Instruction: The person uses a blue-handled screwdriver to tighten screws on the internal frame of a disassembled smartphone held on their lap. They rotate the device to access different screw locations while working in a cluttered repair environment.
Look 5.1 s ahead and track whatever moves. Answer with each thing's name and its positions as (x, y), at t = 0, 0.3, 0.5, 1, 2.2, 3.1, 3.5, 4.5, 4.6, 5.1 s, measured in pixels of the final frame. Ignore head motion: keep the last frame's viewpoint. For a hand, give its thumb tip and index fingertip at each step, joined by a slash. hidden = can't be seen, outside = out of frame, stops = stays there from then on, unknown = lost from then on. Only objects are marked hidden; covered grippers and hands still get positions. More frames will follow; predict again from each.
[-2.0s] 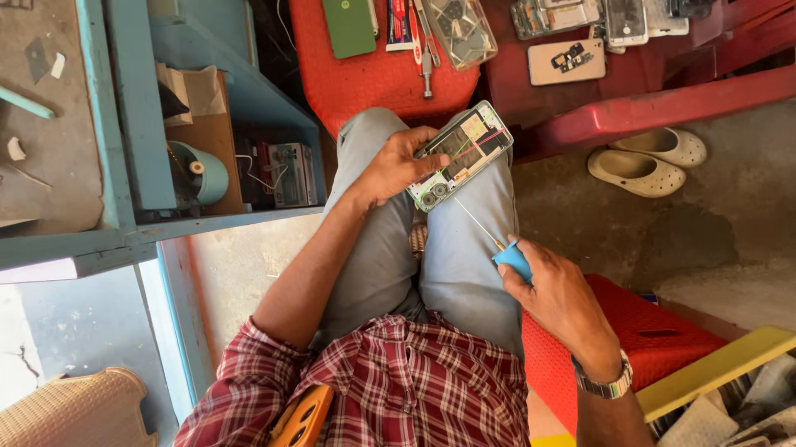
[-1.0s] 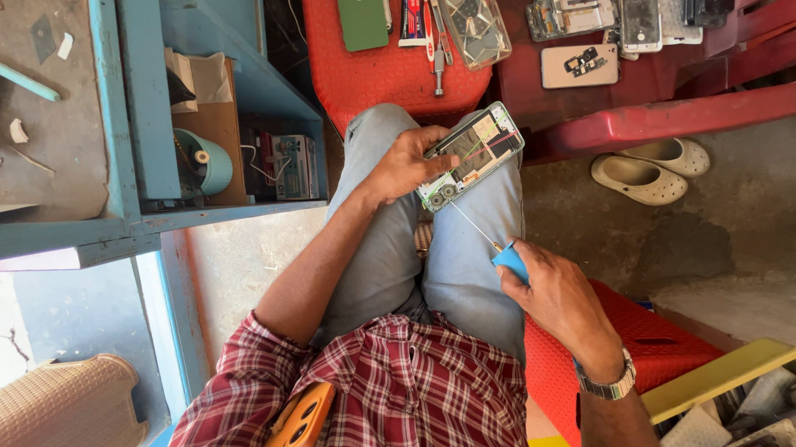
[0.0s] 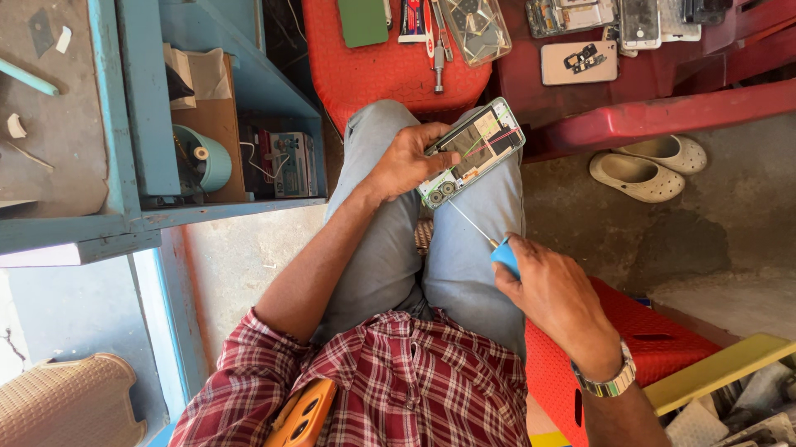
disassembled green smartphone: (470, 153) (469, 154) (469, 153) (471, 153) (472, 152) (433, 156) (440, 174) (440, 190) (441, 189) (435, 204)
blue-handled screwdriver: (505, 253) (504, 253) (504, 253) (504, 251) (502, 253) (510, 260) (511, 249) (498, 221) (498, 221) (516, 248)
left hand: (460, 158)/(462, 140) (460, 158)/(463, 138) (460, 159)/(462, 139) (461, 158)/(463, 139) (460, 158)/(463, 138) (444, 179)/(441, 159) (439, 179)/(443, 162) (424, 211)/(431, 175) (409, 212)/(422, 175) (413, 213)/(422, 193)
right hand: (502, 266)/(515, 247) (500, 267)/(514, 252) (500, 266)/(514, 249) (501, 265)/(516, 252) (498, 267)/(512, 251) (509, 264)/(508, 244) (516, 249)/(500, 242) (503, 219)/(494, 203) (500, 219)/(493, 201) (511, 247)/(514, 231)

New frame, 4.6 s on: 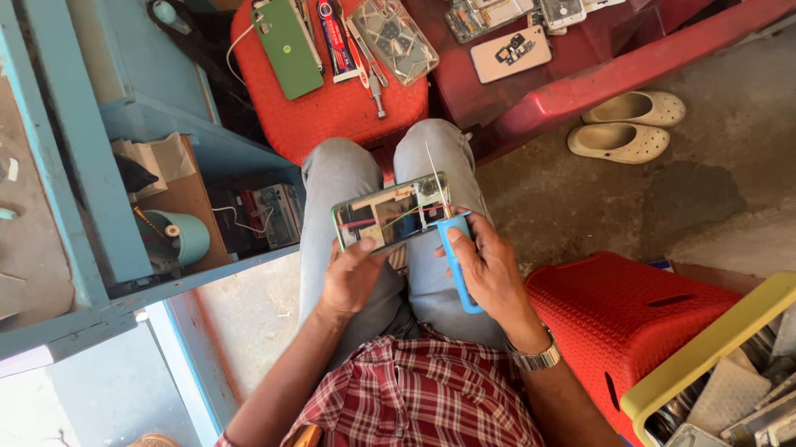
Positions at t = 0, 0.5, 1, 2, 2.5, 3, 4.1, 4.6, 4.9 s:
blue-handled screwdriver: (453, 232) (477, 253) (469, 252) (465, 253) (465, 254) (461, 257) (466, 253) (465, 254) (470, 250)
left hand: (365, 243)/(375, 205) (375, 242)/(381, 221) stops
right hand: (451, 230)/(446, 214) (470, 254)/(474, 237) (458, 257)/(471, 239) (454, 258)/(469, 235) (454, 260)/(468, 235) (448, 264)/(462, 240) (455, 260)/(469, 235) stops

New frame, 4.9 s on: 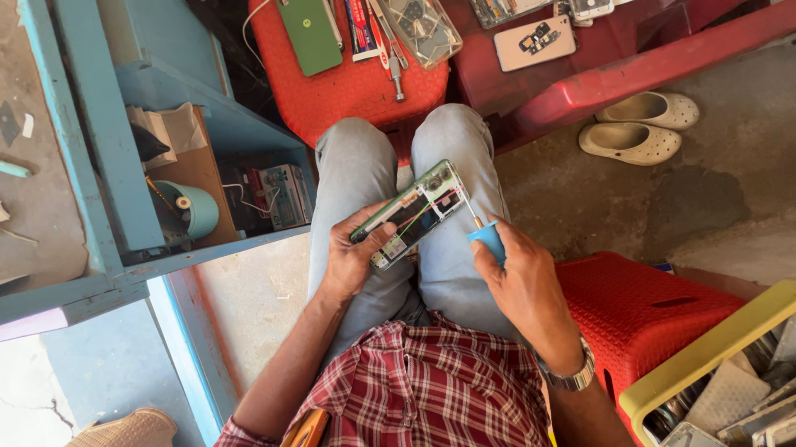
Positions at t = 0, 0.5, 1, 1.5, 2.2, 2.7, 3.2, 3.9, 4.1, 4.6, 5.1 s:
disassembled green smartphone: (408, 215) (406, 222) (397, 218) (392, 222) (392, 222) (390, 225) (389, 223) stops
blue-handled screwdriver: (488, 238) (494, 258) (488, 286) (486, 314) (510, 282) (486, 264) (494, 258) (476, 244) (475, 242) (470, 242) (467, 244)
left hand: (392, 227)/(397, 206) (385, 235)/(378, 208) (395, 255)/(394, 218) (391, 291)/(398, 283) (257, 263)/(260, 265) (383, 251)/(357, 214) (376, 229)/(373, 218) (367, 218)/(372, 208) stops
right hand: (475, 244)/(490, 219) (485, 262)/(490, 236) (483, 301)/(482, 264) (489, 334)/(475, 292) (510, 298)/(503, 262) (479, 274)/(483, 244) (484, 265)/(491, 237) (466, 248)/(480, 230) (465, 246)/(479, 226) (461, 249)/(475, 223) (454, 251)/(470, 225)

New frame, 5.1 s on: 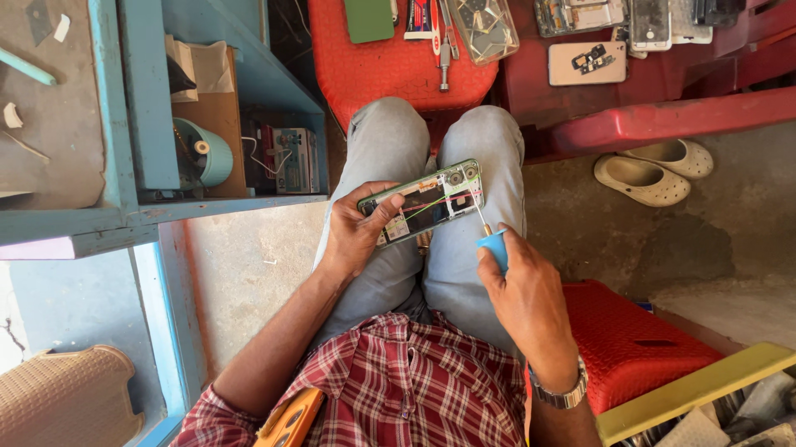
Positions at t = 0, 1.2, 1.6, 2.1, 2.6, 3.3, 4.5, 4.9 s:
blue-handled screwdriver: (494, 246) (465, 251) (462, 251) (466, 251) (467, 248) (509, 264) (532, 283) (528, 267)
left hand: (399, 199)/(402, 190) (396, 196)/(398, 189) (396, 196)/(397, 189) (396, 197)/(398, 189) (396, 196)/(398, 188) (397, 207)/(385, 188) (447, 196)/(436, 162) (448, 207)/(450, 192)
right hand: (480, 250)/(500, 228) (454, 256)/(476, 227) (453, 258)/(474, 228) (454, 255)/(478, 226) (459, 253)/(482, 224) (499, 272)/(504, 248) (527, 294)/(526, 264) (517, 275)/(531, 244)

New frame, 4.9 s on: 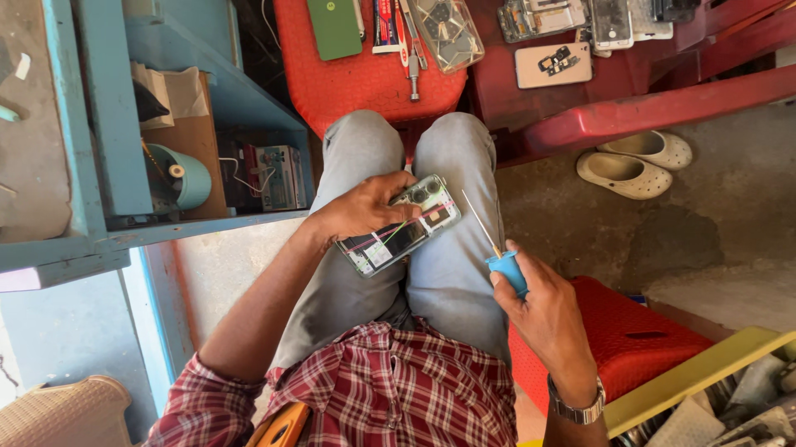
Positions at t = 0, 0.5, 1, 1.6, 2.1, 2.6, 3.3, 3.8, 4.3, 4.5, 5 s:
disassembled green smartphone: (399, 226) (411, 227) (412, 227) (412, 227) (412, 227) (413, 226) (412, 228) (412, 229) (412, 227) (413, 227) (420, 222)
blue-handled screwdriver: (506, 267) (504, 265) (502, 265) (501, 262) (501, 264) (502, 263) (507, 266) (500, 267) (506, 269) (508, 272) (496, 300)
left hand: (423, 214)/(425, 199) (431, 210)/(439, 192) (432, 210)/(440, 193) (432, 212)/(440, 194) (431, 212)/(440, 193) (432, 212)/(441, 195) (433, 213)/(441, 194) (432, 214)/(440, 195) (433, 213)/(441, 194) (436, 207)/(434, 189) (429, 251)/(438, 244)
right hand: (495, 275)/(508, 244) (494, 275)/(511, 240) (491, 274)/(510, 241) (491, 271)/(509, 237) (491, 273)/(510, 240) (491, 272)/(509, 239) (494, 274)/(514, 242) (489, 275)/(508, 244) (495, 276)/(512, 242) (497, 278)/(511, 246) (490, 316)/(494, 271)

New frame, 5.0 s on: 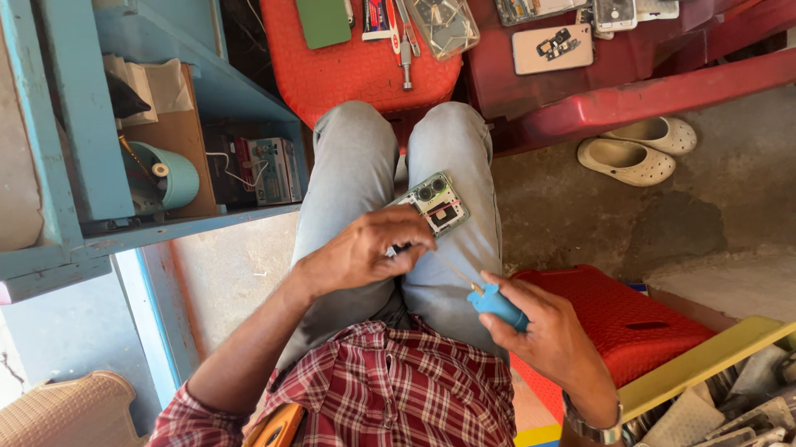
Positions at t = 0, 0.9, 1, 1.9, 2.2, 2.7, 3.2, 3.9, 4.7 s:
disassembled green smartphone: (410, 223) (405, 221) (404, 221) (402, 218) (402, 215) (392, 220) (419, 167) (430, 171) (432, 174)
blue-handled screwdriver: (490, 300) (526, 252) (509, 233) (486, 218) (510, 224) (533, 263) (494, 236) (451, 224) (448, 232)
left hand: (420, 253)/(429, 245) (445, 255)/(432, 195) (442, 253)/(433, 192) (417, 254)/(446, 205) (419, 253)/(428, 177) (411, 234)/(412, 187) (415, 154)/(426, 135) (431, 170)/(428, 123) (432, 175)/(428, 126)
right hand: (485, 317)/(489, 271) (508, 264)/(510, 230) (489, 246)/(492, 219) (469, 234)/(472, 205) (489, 235)/(495, 204) (529, 265)/(525, 244) (496, 237)/(488, 217) (440, 224)/(449, 206) (436, 234)/(445, 213)

